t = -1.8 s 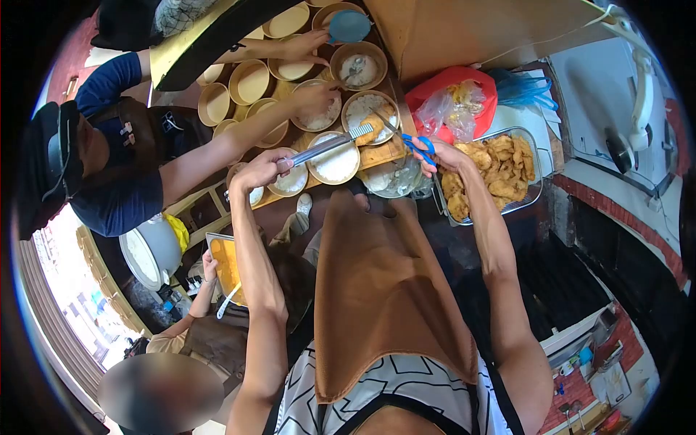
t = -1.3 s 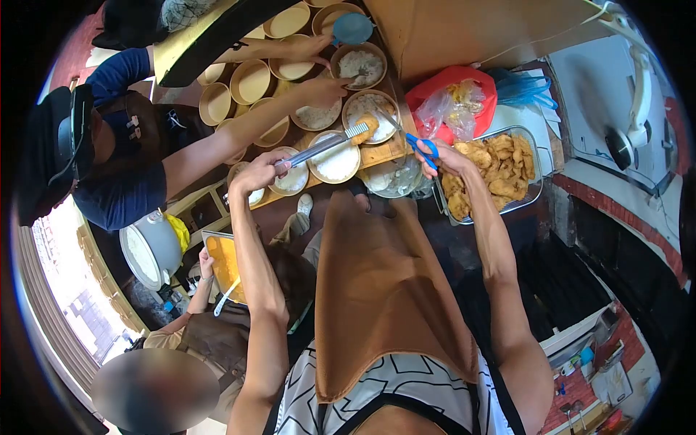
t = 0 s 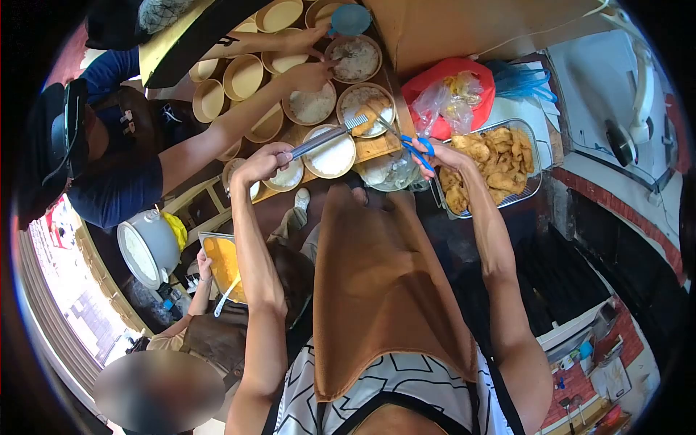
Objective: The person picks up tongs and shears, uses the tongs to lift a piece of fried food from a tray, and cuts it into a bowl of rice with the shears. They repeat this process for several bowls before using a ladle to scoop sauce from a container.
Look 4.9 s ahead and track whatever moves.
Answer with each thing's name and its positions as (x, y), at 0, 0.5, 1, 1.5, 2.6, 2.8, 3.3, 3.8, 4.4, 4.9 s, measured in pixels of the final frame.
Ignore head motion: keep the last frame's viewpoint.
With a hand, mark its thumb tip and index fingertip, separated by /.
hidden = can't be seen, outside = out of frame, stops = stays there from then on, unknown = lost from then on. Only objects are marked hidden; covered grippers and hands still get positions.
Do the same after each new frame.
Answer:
piece of fried fillet: (367, 116) (363, 116) (364, 121) (357, 122) (355, 127) (357, 126) (352, 130) (361, 130) stops
left hand: (289, 157)/(297, 158) (287, 154)/(292, 156) (288, 157)/(295, 156) (283, 159)/(288, 161) (283, 159)/(290, 159) (283, 158)/(293, 152) (283, 160)/(293, 155) (288, 161)/(293, 162) (289, 167)/(290, 174) (289, 165)/(286, 175)
right hand: (414, 137)/(420, 163) (410, 145)/(423, 161) (405, 141)/(418, 157) (412, 142)/(417, 161) (409, 145)/(417, 166) (407, 145)/(417, 165) (398, 150)/(414, 166) (397, 140)/(412, 157) (401, 164)/(412, 179) (406, 162)/(410, 178)

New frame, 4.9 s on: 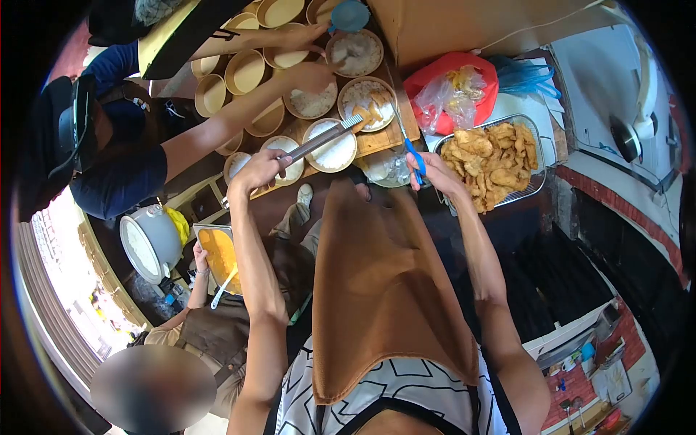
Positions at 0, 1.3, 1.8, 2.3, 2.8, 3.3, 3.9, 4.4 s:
metal tongs: (315, 142) (310, 146) (317, 147) (310, 145) (309, 145) (310, 143) (304, 151) (304, 155)
blue-handled kitchen shears: (408, 142) (399, 149) (398, 141) (396, 136) (394, 132) (388, 131) (394, 140) (383, 150)
piece of fried fillet: (360, 119) (353, 119) (362, 119) (358, 117) (357, 120) (357, 120) (348, 124) (347, 128)
left hand: (289, 159)/(285, 169) (282, 165)/(282, 169) (286, 167)/(289, 171) (280, 162)/(280, 169) (279, 162)/(284, 165) (281, 159)/(285, 164) (277, 168)/(279, 172) (275, 174)/(278, 176)
right hand: (407, 156)/(411, 172) (403, 158)/(421, 177) (419, 141)/(419, 165) (414, 133)/(416, 157) (412, 131)/(419, 153) (400, 135)/(413, 150) (393, 149)/(410, 168) (380, 165)/(405, 178)

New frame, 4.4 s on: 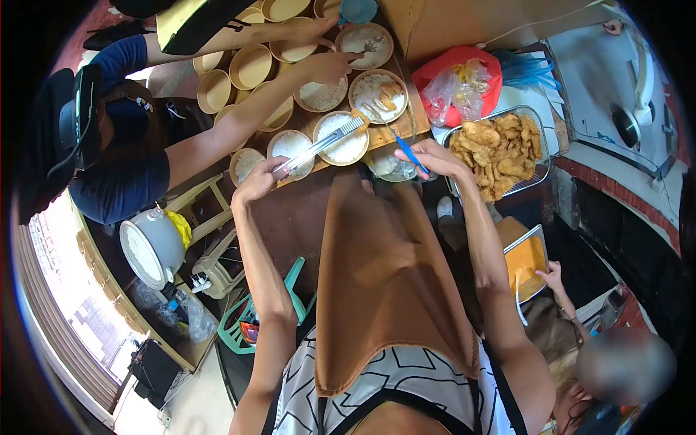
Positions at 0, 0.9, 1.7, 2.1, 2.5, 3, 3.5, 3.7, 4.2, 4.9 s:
metal tongs: (316, 148) (316, 146) (322, 142) (317, 128) (313, 126) (311, 128) (310, 127) (309, 126) (301, 132) (308, 143)
blue-handled kitchen shears: (399, 140) (395, 144) (402, 144) (398, 131) (396, 128) (395, 128) (390, 125) (389, 127) (389, 132) (410, 209)
piece of fried fillet: (360, 120) (360, 119) (372, 116) (366, 106) (364, 102) (363, 108) (361, 109) (361, 110) (354, 108) (353, 104)
left hand: (288, 168)/(291, 170) (286, 166)/(289, 165) (291, 159)/(292, 164) (288, 144)/(291, 149) (285, 140)/(287, 145) (280, 139)/(289, 138) (279, 137)/(287, 140) (279, 135)/(287, 138) (271, 146)/(277, 148) (280, 168)/(287, 163)
right hand: (397, 155)/(422, 168) (396, 155)/(414, 171) (419, 145)/(420, 170) (409, 135)/(415, 154) (402, 135)/(411, 154) (409, 130)/(410, 150) (402, 129)/(411, 147) (394, 134)/(408, 147) (396, 143)/(399, 163) (398, 222)/(392, 226)

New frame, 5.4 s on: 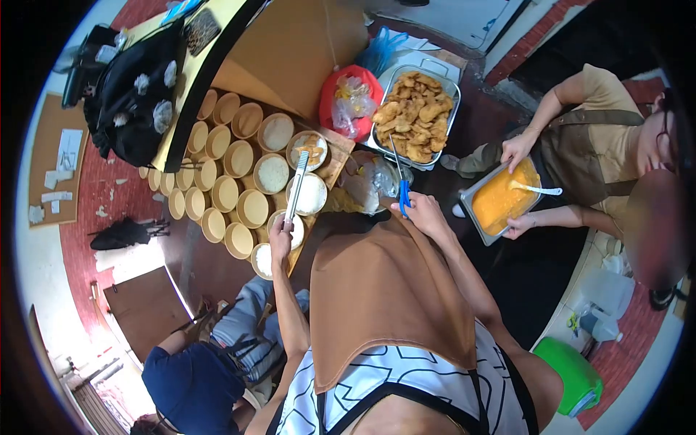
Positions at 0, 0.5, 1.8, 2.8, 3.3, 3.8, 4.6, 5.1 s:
metal tongs: (295, 194) (389, 135) (403, 161) (413, 331) (444, 301) (445, 256) (465, 313) (437, 320)
blue-handled kitchen shears: (402, 183) (447, 181) (449, 125) (422, 253) (457, 213) (461, 178) (479, 241) (473, 245)
left hand: (289, 220)/(291, 214) (371, 154)/(373, 152) (411, 187)/(407, 189) (424, 322)/(420, 315) (453, 293)/(448, 289) (453, 257)/(453, 250) (483, 302)/(477, 296) (505, 297)/(493, 296)
right hand: (397, 204)/(408, 209) (433, 201)/(434, 204) (453, 146)/(453, 143) (441, 256)/(430, 248) (472, 218)/(460, 213) (477, 189)/(466, 184) (485, 243)/(481, 245) (503, 238)/(497, 236)

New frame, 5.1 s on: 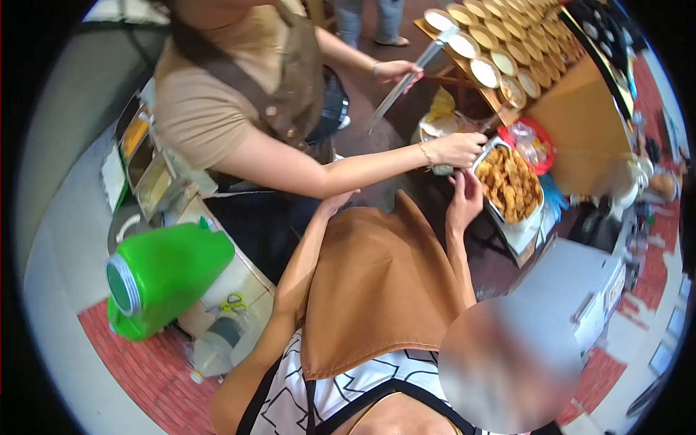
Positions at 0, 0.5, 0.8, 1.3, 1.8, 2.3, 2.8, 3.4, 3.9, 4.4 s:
left hand: (364, 177)/(366, 166) (330, 234)/(330, 234) (303, 226)/(306, 226) (246, 177)/(251, 177) (231, 109)/(237, 108) (204, 112)/(210, 113) (206, 101)/(211, 100) (211, 99)/(214, 99) (204, 99)/(208, 100) (211, 97)/(214, 97)
right hand: (463, 175)/(465, 170) (366, 224)/(368, 222) (323, 221)/(324, 216) (273, 137)/(278, 140) (199, 76)/(203, 80) (133, 110)/(135, 104) (132, 102)/(130, 98) stops

